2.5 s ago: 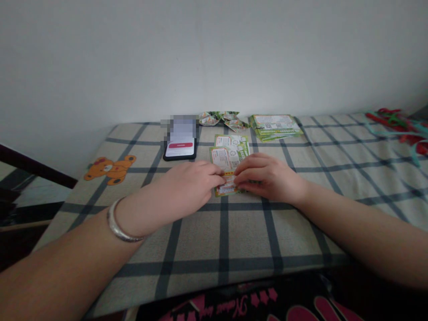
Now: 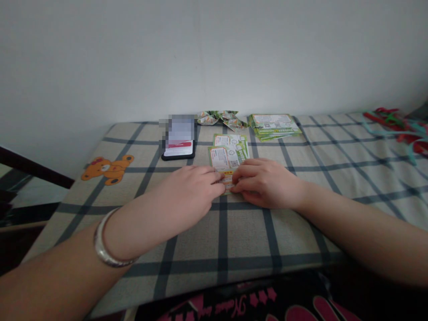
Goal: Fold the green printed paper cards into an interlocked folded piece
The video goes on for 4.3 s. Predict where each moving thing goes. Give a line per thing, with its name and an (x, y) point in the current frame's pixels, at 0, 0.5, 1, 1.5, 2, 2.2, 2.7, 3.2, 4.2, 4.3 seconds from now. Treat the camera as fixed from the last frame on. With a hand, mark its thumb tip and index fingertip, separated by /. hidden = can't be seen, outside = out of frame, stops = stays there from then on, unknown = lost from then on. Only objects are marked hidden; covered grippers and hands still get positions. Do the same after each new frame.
folded green printed paper card: (228, 182) (230, 182) (231, 182) (231, 182) (231, 181) (230, 180) (230, 180) (232, 169) (235, 175) (235, 175)
left hand: (211, 193)/(223, 192) (210, 193)/(224, 192) (209, 192)/(223, 191) (215, 187)/(216, 188) (217, 184)/(220, 184) (218, 184)/(220, 185) (216, 182)/(225, 184) (226, 170)/(224, 172) (233, 175)/(230, 181) (233, 175)/(231, 182)
right hand: (238, 193)/(233, 194) (245, 193)/(241, 193) (254, 190)/(250, 194) (255, 191)/(250, 195) (246, 189)/(252, 188) (240, 190)/(243, 184) (240, 183)/(242, 184) (244, 170)/(239, 169) (241, 175)/(242, 180) (241, 175)/(242, 180)

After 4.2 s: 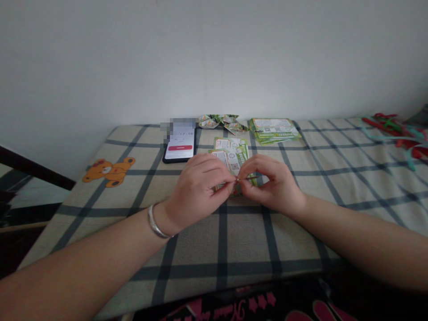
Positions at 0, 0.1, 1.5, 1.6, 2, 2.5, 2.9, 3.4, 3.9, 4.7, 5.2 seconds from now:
folded green printed paper card: (236, 180) (236, 180) (236, 180) (234, 179) (234, 176) (234, 171) (232, 169) (231, 176) (239, 177) (238, 178) (236, 181)
left hand: (234, 180)/(231, 186) (234, 180)/(232, 187) (234, 181)/(230, 187) (234, 179)/(229, 185) (229, 176)/(228, 176) (223, 172)/(223, 170) (225, 172)/(226, 162) (225, 174)/(230, 169) (229, 184)/(237, 181) (226, 181)/(224, 181) (228, 189)/(229, 191)
right hand: (242, 181)/(243, 185) (242, 181)/(243, 186) (241, 182)/(241, 186) (241, 181)/(241, 184) (242, 178)/(243, 181) (244, 176)/(245, 178) (241, 176)/(241, 177) (238, 179)/(233, 173) (235, 193)/(238, 169) (249, 188)/(250, 187) (250, 192)/(241, 194)

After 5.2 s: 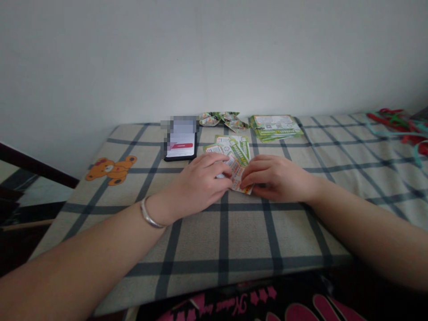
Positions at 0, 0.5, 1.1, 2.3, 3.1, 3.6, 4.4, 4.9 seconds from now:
left hand: (228, 186)/(229, 187) (229, 189)/(232, 189) (231, 193)/(237, 195) (230, 194)/(238, 193) (229, 194)/(238, 193) stops
right hand: (251, 189)/(241, 191) (248, 188)/(243, 191) (246, 175)/(244, 179) (241, 174)/(240, 169) (244, 175)/(243, 168) (242, 172)/(242, 169) (241, 170)/(239, 166) (242, 171)/(238, 168)

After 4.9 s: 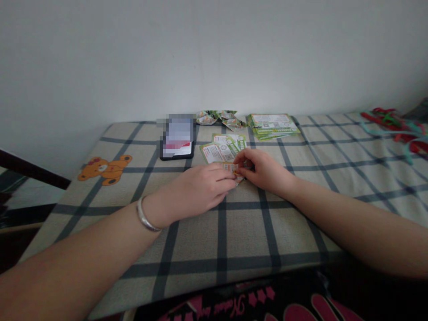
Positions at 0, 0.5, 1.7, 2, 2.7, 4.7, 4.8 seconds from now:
right hand: (239, 169)/(236, 166) (240, 170)/(236, 170) (248, 185)/(240, 187) (246, 186)/(238, 187) (256, 178)/(252, 180) (254, 169)/(250, 172) (254, 169)/(249, 171)

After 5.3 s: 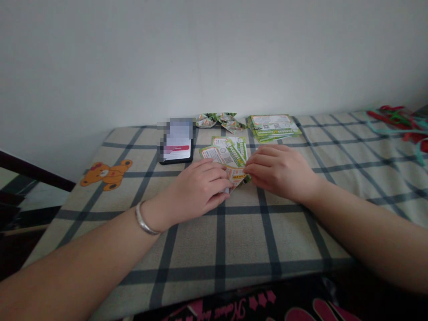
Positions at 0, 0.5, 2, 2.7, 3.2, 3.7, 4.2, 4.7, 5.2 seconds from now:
left hand: (229, 194)/(232, 188) (222, 184)/(224, 185) (217, 176)/(228, 162) (224, 193)/(234, 187) (223, 191)/(233, 182) (225, 195)/(236, 186) (224, 196)/(235, 191) (224, 196)/(235, 192) (224, 196)/(236, 185)
right hand: (251, 174)/(250, 175) (245, 184)/(240, 179) (243, 174)/(243, 167) (249, 166)/(243, 159) (256, 176)/(245, 173) (250, 176)/(247, 177) (245, 175)/(244, 175) (241, 172)/(241, 173) (239, 173)/(239, 173)

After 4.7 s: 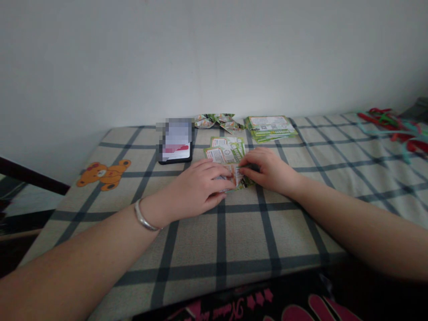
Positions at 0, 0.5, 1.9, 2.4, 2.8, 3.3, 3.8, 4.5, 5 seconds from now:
right hand: (240, 170)/(240, 171) (238, 171)/(238, 172) (242, 178)/(239, 175) (242, 178)/(239, 175) (242, 177)/(239, 175) (245, 178)/(241, 177) (246, 187)/(240, 187) (249, 183)/(248, 184) (253, 177)/(252, 179)

